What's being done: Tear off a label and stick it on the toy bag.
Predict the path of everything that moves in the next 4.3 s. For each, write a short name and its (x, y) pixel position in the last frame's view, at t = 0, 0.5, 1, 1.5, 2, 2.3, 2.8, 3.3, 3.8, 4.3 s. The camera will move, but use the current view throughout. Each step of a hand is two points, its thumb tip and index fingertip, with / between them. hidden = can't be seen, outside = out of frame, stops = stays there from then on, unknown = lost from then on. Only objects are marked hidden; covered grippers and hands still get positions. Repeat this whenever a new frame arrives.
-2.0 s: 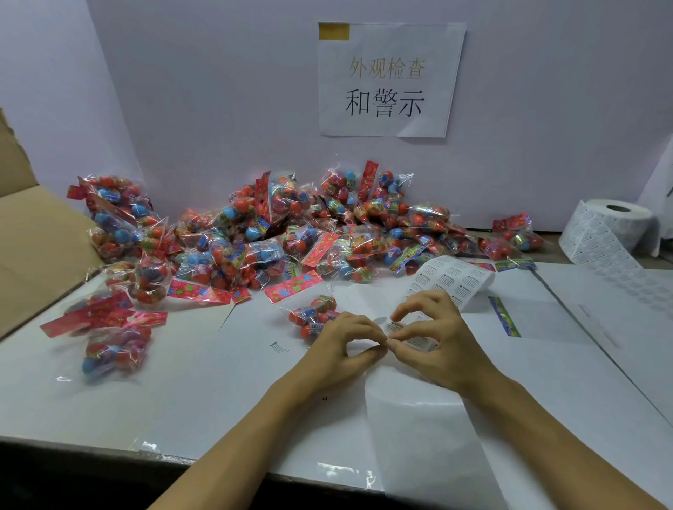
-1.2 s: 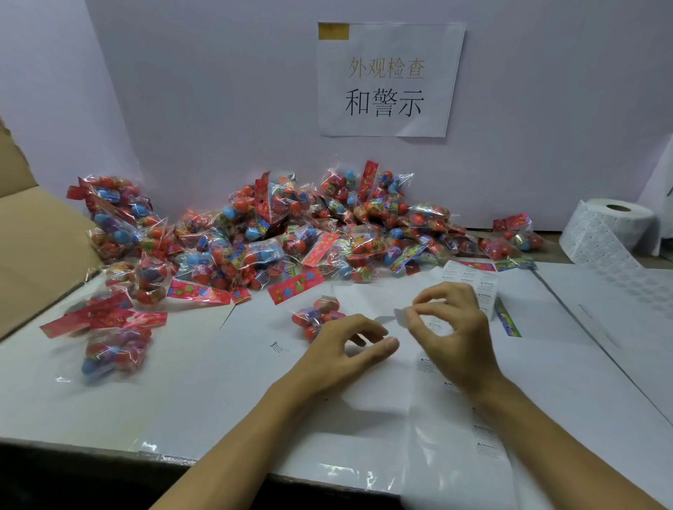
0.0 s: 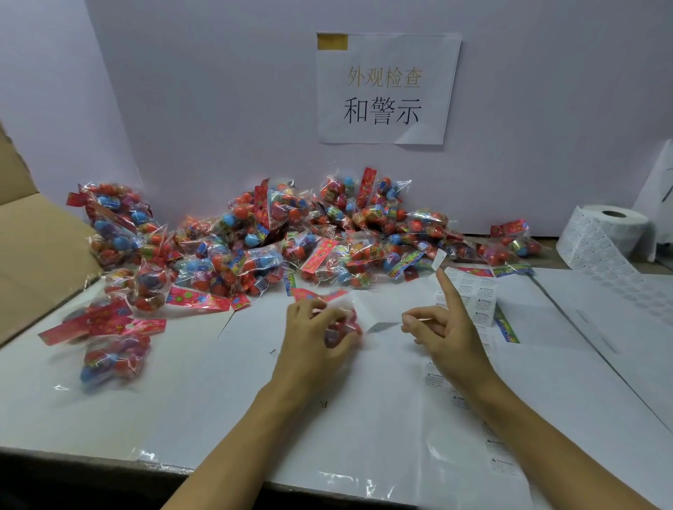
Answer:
toy bag with red header: (334, 321) (380, 326) (378, 335) (384, 322) (357, 299) (359, 299) (360, 301) (364, 300) stops
small white label: (439, 260) (443, 272) (429, 278) (447, 271) (416, 298) (393, 317) (384, 328) (384, 332) stops
left hand: (353, 329)/(347, 311) (388, 331)/(355, 275) (372, 323)/(360, 308) (395, 354)/(371, 294) (374, 328)/(369, 292) (378, 334)/(370, 293) (381, 331)/(376, 297) (376, 319)/(377, 301) (372, 322)/(376, 305) (366, 328)/(377, 306)
right hand: (403, 316)/(435, 266) (399, 327)/(439, 274) (394, 327)/(423, 281) (404, 313)/(442, 273) (420, 309)/(425, 302) (402, 325)/(402, 312) (392, 333)/(399, 296) (396, 320)/(406, 299) (391, 325)/(399, 301) (394, 326)/(398, 302)

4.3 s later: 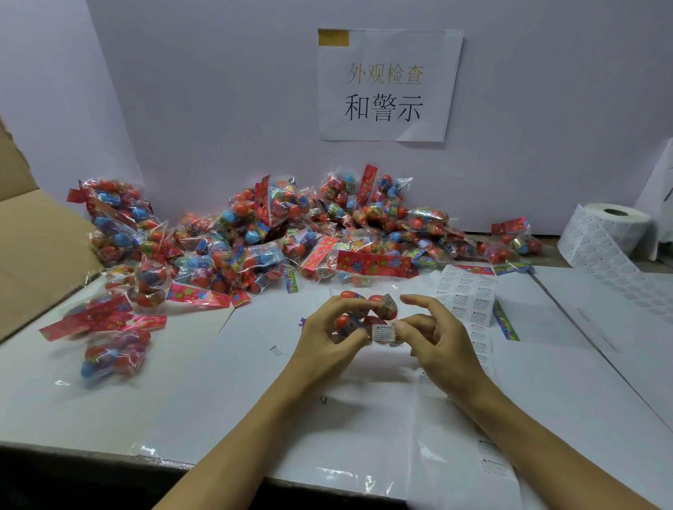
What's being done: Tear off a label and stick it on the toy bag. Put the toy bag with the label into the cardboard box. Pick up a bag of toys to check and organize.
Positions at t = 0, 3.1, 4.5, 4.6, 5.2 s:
toy bag with blue header: (258, 257) (258, 257) (286, 260) (301, 263) (363, 314)
left hand: (366, 325)/(377, 303) (381, 330)/(385, 325) (286, 267)/(281, 264) (301, 270)/(299, 262) (352, 324)/(349, 292)
right hand: (394, 323)/(398, 299) (390, 337)/(389, 339) (367, 322)/(364, 327) (371, 317)/(368, 323) (390, 290)/(378, 305)

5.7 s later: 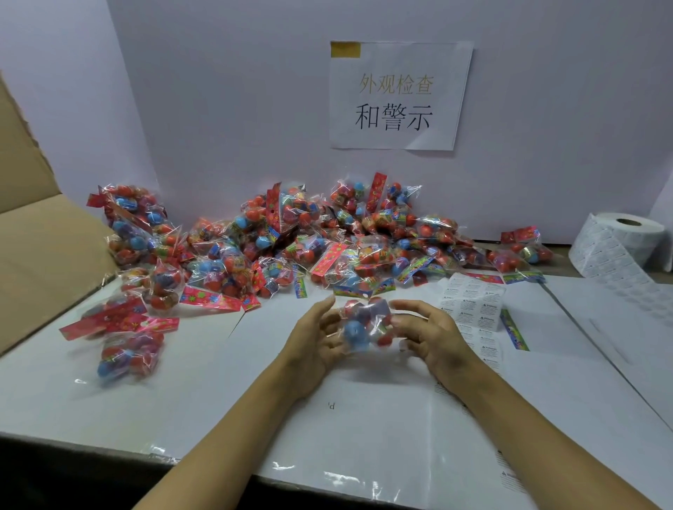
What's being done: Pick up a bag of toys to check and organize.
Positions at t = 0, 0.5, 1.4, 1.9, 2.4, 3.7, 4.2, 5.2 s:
toy bag with blue header: (367, 323) (369, 341) (370, 338) (375, 311) (369, 299) (373, 299) (371, 300) (371, 295)
left hand: (345, 304)/(357, 312) (365, 327)/(372, 324) (363, 314)/(372, 322) (372, 321)/(370, 315) (369, 322)/(368, 308) (361, 316)/(345, 307) (363, 323)/(349, 308) (371, 332)/(365, 336)
right hand: (388, 320)/(387, 306) (384, 312)/(373, 329) (388, 311)/(378, 319) (396, 302)/(382, 310) (376, 323)/(371, 321) (385, 324)/(378, 301) (378, 327)/(373, 305) (376, 325)/(381, 345)

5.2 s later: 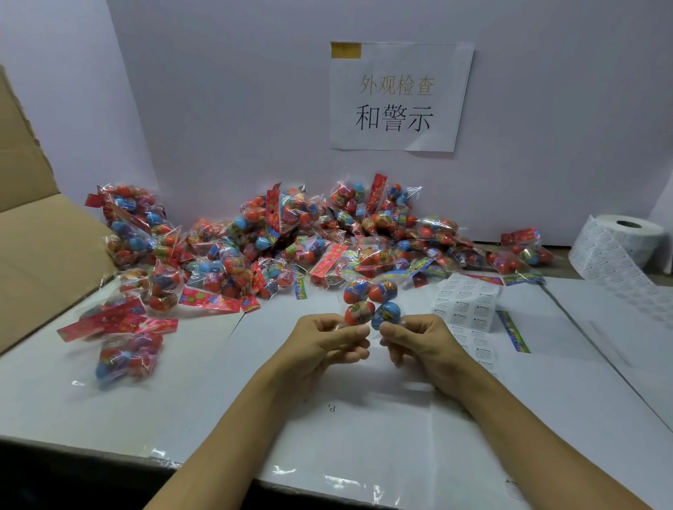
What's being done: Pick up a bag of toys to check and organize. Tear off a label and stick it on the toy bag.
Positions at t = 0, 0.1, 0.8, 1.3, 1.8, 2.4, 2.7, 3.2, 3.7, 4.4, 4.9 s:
toy bag with blue header: (372, 297) (373, 294) (379, 289) (377, 284) (365, 296) (393, 305) (387, 301) (379, 294) (392, 331) (349, 320) (342, 305)
strip of label backing paper: (477, 352) (477, 352) (477, 352) (477, 352) (477, 352) (477, 352) (477, 352) (447, 375) (489, 347) (489, 347) (465, 390)
left hand: (372, 334)/(366, 338) (365, 328)/(367, 334) (349, 317)/(352, 318) (349, 315)/(356, 315) (354, 316)/(354, 318) (376, 327)/(376, 335) (367, 328)/(373, 330) (357, 318)/(370, 321) (380, 330)/(372, 348) (352, 312)/(333, 295) (431, 420)/(436, 398)
right hand: (377, 327)/(381, 347) (382, 324)/(380, 343) (395, 319)/(382, 336) (402, 310)/(405, 322) (419, 300)/(406, 305) (399, 311)/(388, 302) (385, 311)/(383, 334) (396, 307)/(382, 333) (400, 308)/(396, 327) (400, 304)/(394, 300) (451, 278)/(436, 290)

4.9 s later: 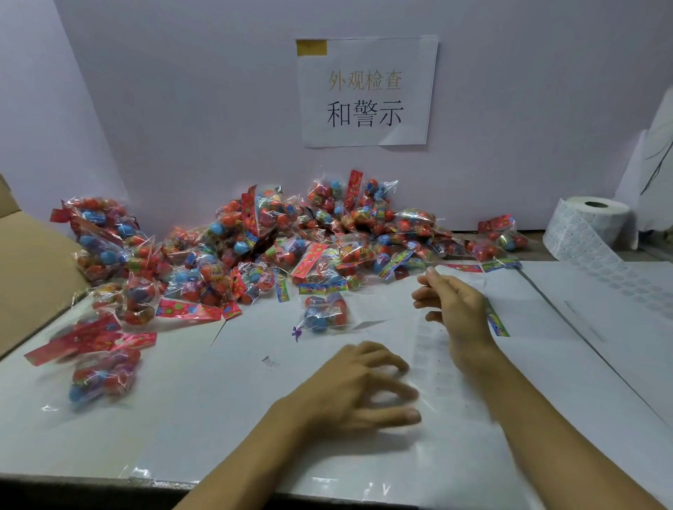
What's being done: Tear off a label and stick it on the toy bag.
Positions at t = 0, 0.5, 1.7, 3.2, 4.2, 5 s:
toy bag with blue header: (325, 306) (325, 306) (325, 306) (325, 306) (325, 306) (350, 301)
strip of label backing paper: (447, 379) (380, 368) (370, 365) (396, 370) (391, 382) (391, 382)
small white label: hidden hidden (364, 345) (374, 299) (360, 320) (433, 258)
left hand: (415, 412)/(421, 389) (365, 362)/(365, 323) (350, 354)/(350, 317) (351, 319)/(360, 336) (350, 326)/(357, 328) (331, 324)/(328, 313)
right hand: (428, 270)/(415, 283) (387, 344)/(390, 305) (363, 350)/(369, 347) (379, 308)/(385, 292) (358, 326)/(364, 316) (371, 308)/(420, 257)

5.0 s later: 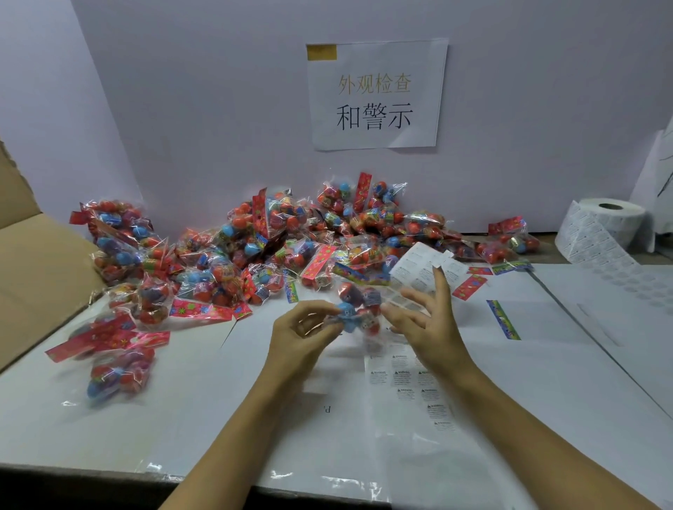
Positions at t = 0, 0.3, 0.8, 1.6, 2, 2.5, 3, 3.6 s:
toy bag with blue header: (360, 303) (358, 330) (358, 341) (351, 308) (349, 305) (349, 305) (348, 305) (353, 309)
small white label: (443, 260) (434, 257) (410, 262) (374, 317) (367, 326) (366, 328) (359, 328) (361, 333)
left hand: (341, 325)/(338, 314) (351, 317)/(343, 304) (351, 318)/(357, 313) (367, 338)/(356, 304) (365, 333)/(351, 304) (360, 329)/(348, 307) (360, 320)/(344, 311) (360, 323)/(349, 316)
right hand: (380, 310)/(429, 259) (375, 328)/(420, 263) (367, 323)/(399, 268) (380, 318)/(385, 328) (374, 329)/(381, 335) (371, 324)/(376, 338) (367, 321)/(369, 332) (365, 323)/(369, 337)

